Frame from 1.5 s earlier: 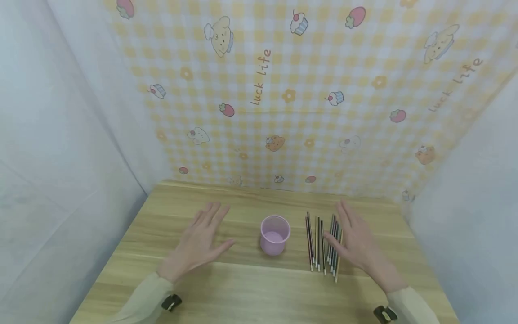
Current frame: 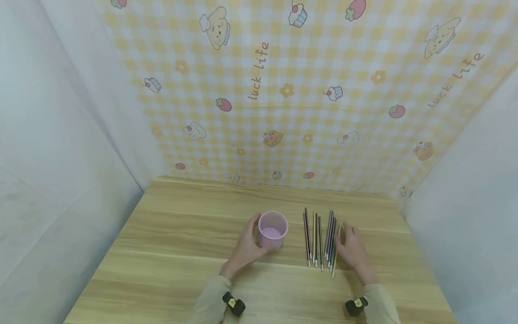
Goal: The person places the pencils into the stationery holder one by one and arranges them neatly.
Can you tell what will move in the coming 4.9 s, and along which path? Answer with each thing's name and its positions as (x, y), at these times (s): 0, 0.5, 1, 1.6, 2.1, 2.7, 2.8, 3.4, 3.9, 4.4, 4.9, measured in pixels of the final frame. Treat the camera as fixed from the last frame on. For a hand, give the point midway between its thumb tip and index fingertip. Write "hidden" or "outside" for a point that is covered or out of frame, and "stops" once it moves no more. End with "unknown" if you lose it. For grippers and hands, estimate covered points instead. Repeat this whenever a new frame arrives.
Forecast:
yellow pencil: (337, 248) (337, 248) (337, 248) (336, 250) (337, 250) (340, 244) (341, 242) (334, 217) (323, 196) (299, 188) (280, 198)
right hand: (339, 230) (338, 236) (338, 236) (336, 243) (335, 241) (341, 227) (341, 224) (339, 198) (327, 181) (302, 174) (281, 182)

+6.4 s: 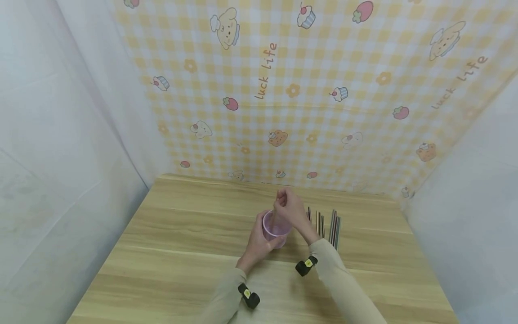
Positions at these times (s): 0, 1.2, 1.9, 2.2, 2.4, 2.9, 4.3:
gray-green pencil: (338, 239) (338, 239) (338, 239) (338, 239) (338, 239) (338, 239) (340, 228)
right hand: (274, 202) (326, 189) (340, 204) (341, 213) (340, 217) (340, 226) (341, 206)

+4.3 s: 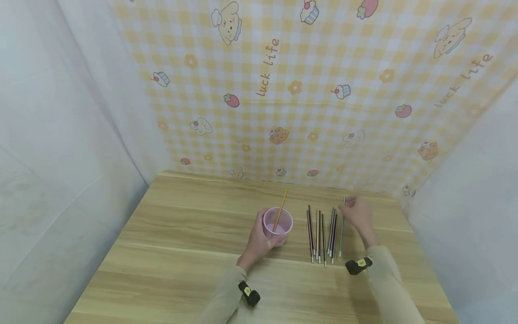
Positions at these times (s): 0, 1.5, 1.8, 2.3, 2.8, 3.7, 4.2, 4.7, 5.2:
gray-green pencil: (342, 228) (307, 195) (301, 195) (294, 193) (286, 206) (280, 210) stops
right hand: (342, 205) (311, 177) (304, 177) (296, 177) (289, 190) (286, 199) (302, 199) (320, 201) (334, 209)

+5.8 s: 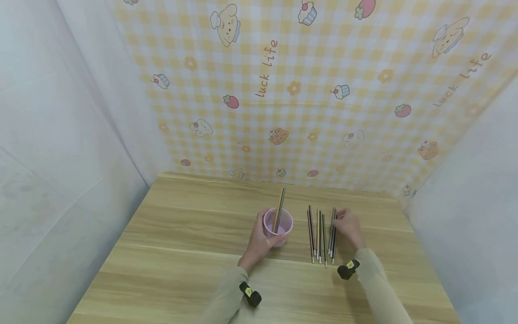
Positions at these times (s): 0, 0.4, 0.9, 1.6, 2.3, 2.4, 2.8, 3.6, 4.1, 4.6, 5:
black striped pencil: (334, 238) (333, 236) (335, 237) (341, 232) (339, 218) (337, 216) (332, 204) (306, 186) (294, 195) (287, 205) (284, 210)
right hand: (336, 221) (336, 223) (335, 227) (341, 215) (342, 198) (341, 195) (338, 184) (311, 170) (297, 181) (289, 190) (284, 198)

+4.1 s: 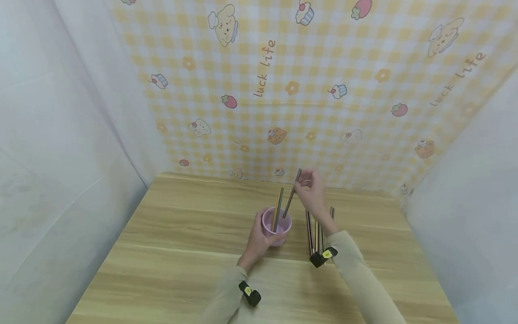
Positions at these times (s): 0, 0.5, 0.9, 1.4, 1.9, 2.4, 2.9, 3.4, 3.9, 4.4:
black striped pencil: (292, 193) (285, 204) (282, 210) stops
red striped pencil: (333, 218) (333, 218) (333, 218) (333, 218) (333, 218) (333, 218) (333, 218) (333, 218) (335, 232) (334, 234)
right hand: (295, 180) (287, 189) (282, 198) (289, 198) (306, 197) (321, 200) (331, 209) (333, 218) (334, 223) (333, 225)

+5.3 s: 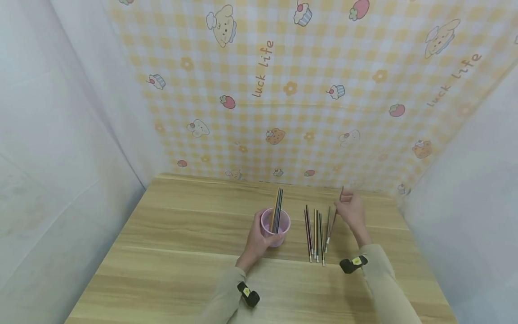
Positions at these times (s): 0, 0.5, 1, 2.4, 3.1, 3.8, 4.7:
red striped pencil: (334, 219) (329, 200) (317, 188) (285, 204) (282, 211) stops
right hand: (338, 198) (332, 187) (321, 176) (285, 190) (283, 200) (302, 202) (326, 211)

